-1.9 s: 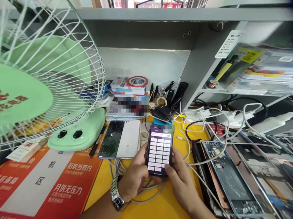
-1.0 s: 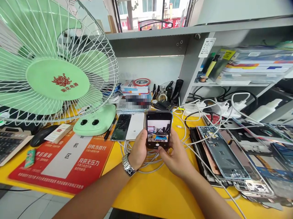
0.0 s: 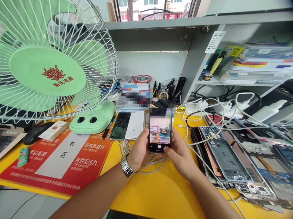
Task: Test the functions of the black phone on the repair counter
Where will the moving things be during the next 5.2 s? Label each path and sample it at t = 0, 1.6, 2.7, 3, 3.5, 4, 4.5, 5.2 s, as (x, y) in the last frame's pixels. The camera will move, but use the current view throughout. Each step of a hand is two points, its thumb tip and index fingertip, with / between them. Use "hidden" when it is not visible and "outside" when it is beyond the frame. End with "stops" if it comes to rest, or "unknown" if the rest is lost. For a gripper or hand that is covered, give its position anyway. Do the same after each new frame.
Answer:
black smartphone: (160, 131) (160, 132) (160, 132) (160, 132) (160, 132) (160, 132) (161, 131) (165, 135)
left hand: (149, 128)/(162, 127) (150, 127)/(163, 130) (153, 144)/(160, 126) (153, 145)/(159, 126) (157, 143)/(160, 127) (155, 145)/(160, 126) (156, 144)/(160, 126) (158, 148)/(164, 130)
right hand: (164, 147)/(165, 124) (170, 138)/(164, 126) (169, 136)/(163, 129) (169, 137)/(163, 129) (167, 141)/(163, 128) (168, 142)/(163, 129) (165, 141)/(162, 131) (173, 137)/(168, 138)

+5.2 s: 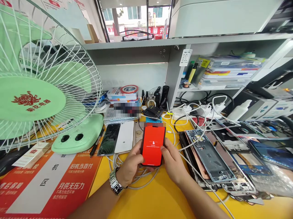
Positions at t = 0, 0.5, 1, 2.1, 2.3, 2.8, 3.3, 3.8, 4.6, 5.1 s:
right hand: (161, 146)/(156, 147) (153, 149)/(154, 143) (157, 148)/(154, 143) (160, 151)/(154, 145) (158, 150)/(153, 143) (155, 148)/(153, 142) (159, 148)/(153, 142) (160, 148)/(154, 143) (156, 148)/(153, 141) (154, 147)/(153, 141)

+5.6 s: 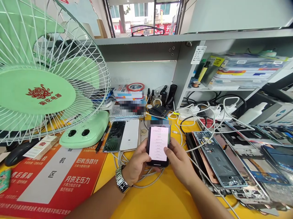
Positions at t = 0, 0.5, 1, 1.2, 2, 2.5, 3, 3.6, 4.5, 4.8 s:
left hand: (153, 160)/(159, 141) (156, 165)/(162, 142) (155, 160)/(160, 140) (151, 157)/(157, 137) (149, 158)/(156, 136) (151, 157)/(156, 136) (152, 155)/(157, 137) (151, 156)/(157, 138) (150, 154)/(156, 136) (149, 153)/(155, 136)
right hand: (164, 147)/(160, 141) (169, 140)/(168, 152) (171, 140)/(165, 149) (170, 142)/(160, 143) (163, 147)/(159, 139) (163, 146)/(159, 144) (163, 146)/(158, 142) (163, 147)/(158, 142) (163, 154)/(157, 141) (159, 156)/(156, 140)

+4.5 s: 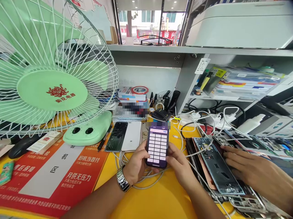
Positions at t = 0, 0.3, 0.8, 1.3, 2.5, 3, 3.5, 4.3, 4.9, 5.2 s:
black smartphone: (157, 146) (157, 146) (157, 146) (158, 146) (156, 144) (154, 142) (148, 137) (144, 136) (146, 138) (147, 138)
white charging cable: (198, 175) (198, 175) (198, 175) (198, 175) (198, 175) hidden hidden (179, 159) stops
left hand: (152, 156)/(157, 139) (151, 155)/(157, 139) (151, 155)/(157, 139) (152, 156)/(158, 139) (152, 149)/(154, 137) (150, 150)/(150, 135) (139, 133)/(154, 133) (134, 130)/(150, 128) (135, 131)/(151, 129) (136, 132)/(152, 130)
right hand: (164, 157)/(159, 144) (160, 159)/(158, 143) (161, 156)/(158, 145) (167, 148)/(159, 144) outside unknown

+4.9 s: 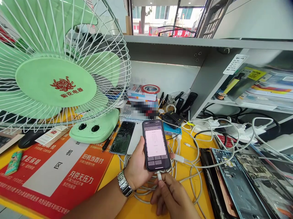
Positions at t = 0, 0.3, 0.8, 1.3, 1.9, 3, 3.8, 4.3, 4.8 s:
black smartphone: (156, 145) (157, 145) (159, 147) (161, 149) (161, 148) (161, 150) (161, 150) (158, 148) (155, 145)
left hand: (145, 136)/(162, 135) (146, 137)/(164, 136) (147, 138)/(174, 148) (149, 138)/(171, 143) (149, 138)/(175, 148) (149, 139)/(176, 151) (148, 141)/(170, 142) (146, 139)/(164, 138) (143, 137)/(161, 135)
right hand: (159, 178)/(154, 187) (160, 177)/(155, 187) (160, 176)/(155, 185) (159, 177)/(154, 186) (159, 178)/(153, 185) (156, 185)/(150, 184) (159, 176)/(158, 191) (160, 178)/(154, 180) (162, 178)/(152, 190)

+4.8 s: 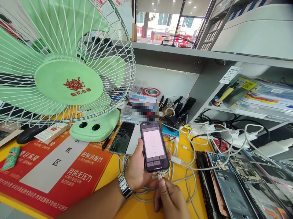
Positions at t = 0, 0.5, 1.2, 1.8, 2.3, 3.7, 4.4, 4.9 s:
black smartphone: (154, 146) (155, 147) (157, 149) (159, 152) (160, 154) (158, 151) (154, 148) (159, 145)
white charging cable: (187, 177) (186, 178) (187, 179) (188, 178) (188, 177) (188, 178) (191, 178) (193, 171)
left hand: (143, 138)/(160, 136) (144, 138)/(161, 137) (145, 140)/(166, 143) (147, 142)/(170, 149) (149, 143)/(172, 150) (146, 142)/(166, 143) (144, 140)/(161, 139) (156, 168)/(159, 137)
right hand: (159, 177)/(149, 189) (161, 176)/(152, 194) (162, 174)/(153, 190) (161, 178)/(156, 194) (162, 179)/(159, 192) (158, 182)/(159, 190) (165, 179)/(168, 190) (169, 178)/(173, 178)

